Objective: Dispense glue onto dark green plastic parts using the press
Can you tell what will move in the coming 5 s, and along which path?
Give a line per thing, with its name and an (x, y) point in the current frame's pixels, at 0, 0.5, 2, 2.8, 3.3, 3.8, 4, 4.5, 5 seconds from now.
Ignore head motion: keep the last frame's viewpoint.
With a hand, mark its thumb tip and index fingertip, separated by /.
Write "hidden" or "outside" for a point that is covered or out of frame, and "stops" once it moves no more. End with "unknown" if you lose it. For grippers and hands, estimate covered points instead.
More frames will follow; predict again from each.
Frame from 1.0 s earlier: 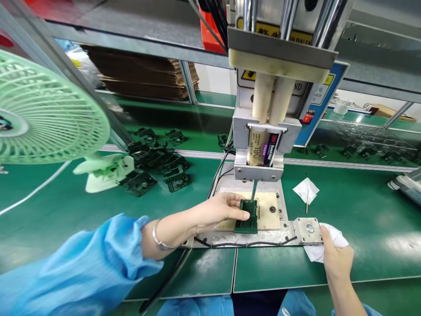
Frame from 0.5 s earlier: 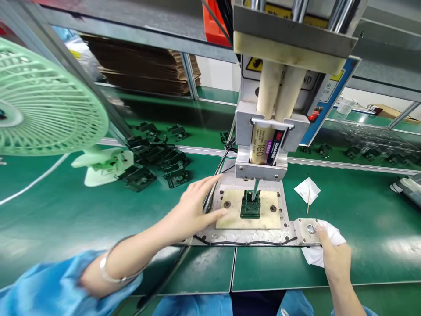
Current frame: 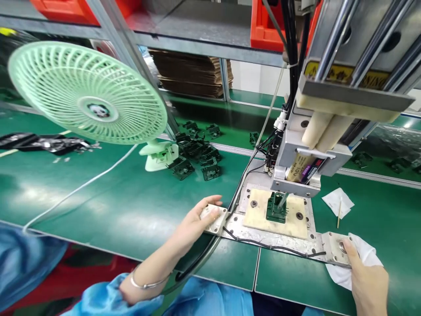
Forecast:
dark green plastic part: (277, 207) (277, 207) (277, 207) (277, 207) (277, 207) (277, 207) (277, 207) (275, 214) (269, 263)
white wiping cloth: (357, 261) (355, 258) (353, 258) (355, 258) (360, 259) (357, 259) (357, 259) (356, 258) (366, 298)

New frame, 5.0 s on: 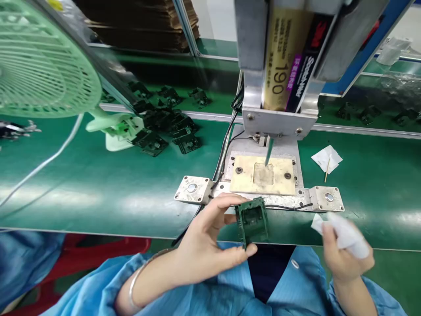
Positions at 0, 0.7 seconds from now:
dark green plastic part: (253, 222) (268, 253)
white wiping cloth: (342, 234) (287, 270)
left hand: (251, 242)/(246, 203) (266, 282)/(262, 244)
right hand: (321, 219)/(329, 222) (279, 272)/(276, 278)

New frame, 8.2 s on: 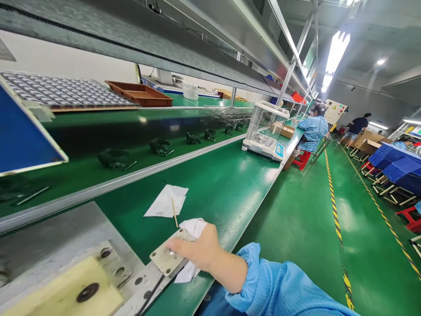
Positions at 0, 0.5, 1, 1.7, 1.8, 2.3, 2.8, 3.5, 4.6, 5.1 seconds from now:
white wiping cloth: (191, 246) (192, 248) (205, 242) (208, 239) (208, 236) outside outside outside hidden hidden
right hand: (165, 245)/(177, 235) (168, 244)/(179, 235) (183, 242)/(199, 229) (185, 240)/(199, 227) (187, 239)/(202, 226) outside outside outside unknown

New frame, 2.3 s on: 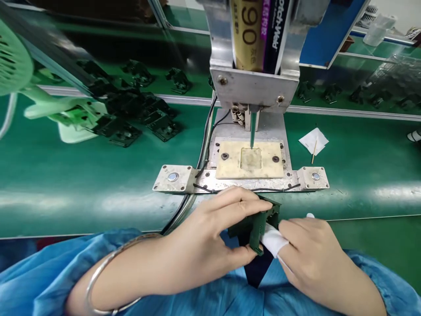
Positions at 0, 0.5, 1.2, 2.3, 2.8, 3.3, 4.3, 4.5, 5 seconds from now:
dark green plastic part: (257, 226) (250, 236) (263, 237) (211, 81) (211, 81) hidden hidden hidden hidden
dark green plastic part: hidden hidden hidden (179, 82) hidden hidden (248, 157) stops
white wiping cloth: (274, 241) (313, 254) (279, 243) hidden hidden (324, 191) (318, 186) stops
left hand: (250, 234)/(275, 210) (243, 265)/(237, 213) (250, 265)/(246, 214) unknown
right hand: (277, 234)/(281, 256) (300, 251)/(300, 265) (272, 245)/(273, 264) unknown

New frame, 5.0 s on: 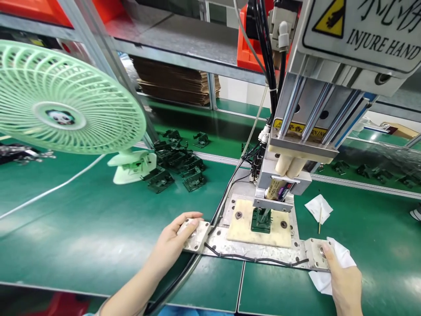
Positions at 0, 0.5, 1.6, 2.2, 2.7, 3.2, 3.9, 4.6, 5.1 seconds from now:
dark green plastic part: (261, 220) (261, 220) (261, 220) (261, 220) (261, 220) (261, 220) (263, 216) outside outside
white wiping cloth: (333, 264) (333, 263) (333, 263) (333, 263) (334, 264) (339, 263) (337, 263) outside outside
left hand: (201, 217)/(201, 216) (201, 217)/(201, 216) (201, 217)/(201, 216) (201, 216)/(201, 216) (202, 218)/(200, 217) (203, 218)/(200, 218) (267, 228)/(263, 204) (281, 292)/outside outside
right hand: (321, 243)/(325, 253) (322, 242)/(325, 247) (322, 242)/(324, 248) (321, 242)/(324, 247) (323, 244)/(327, 248) (325, 244)/(330, 244) (323, 244)/(328, 245) outside outside

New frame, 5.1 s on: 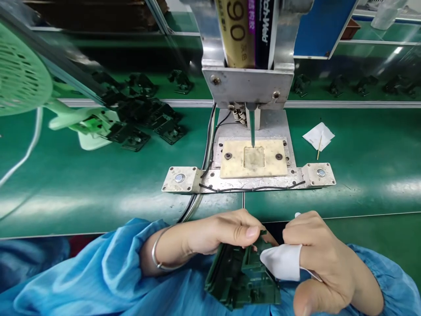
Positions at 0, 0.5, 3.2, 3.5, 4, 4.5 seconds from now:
dark green plastic part: (242, 274) (257, 232) hidden hidden hidden hidden
white wiping cloth: (284, 261) (299, 249) (330, 194) (330, 195) (332, 191) (324, 183)
left hand: (274, 232)/(278, 259) (254, 261)/(245, 206) unknown
right hand: outside/(297, 279) (283, 251)/(282, 253) (329, 184)/(327, 189) (328, 184)/(326, 189) (331, 175)/(329, 179) (316, 167)/(320, 167)

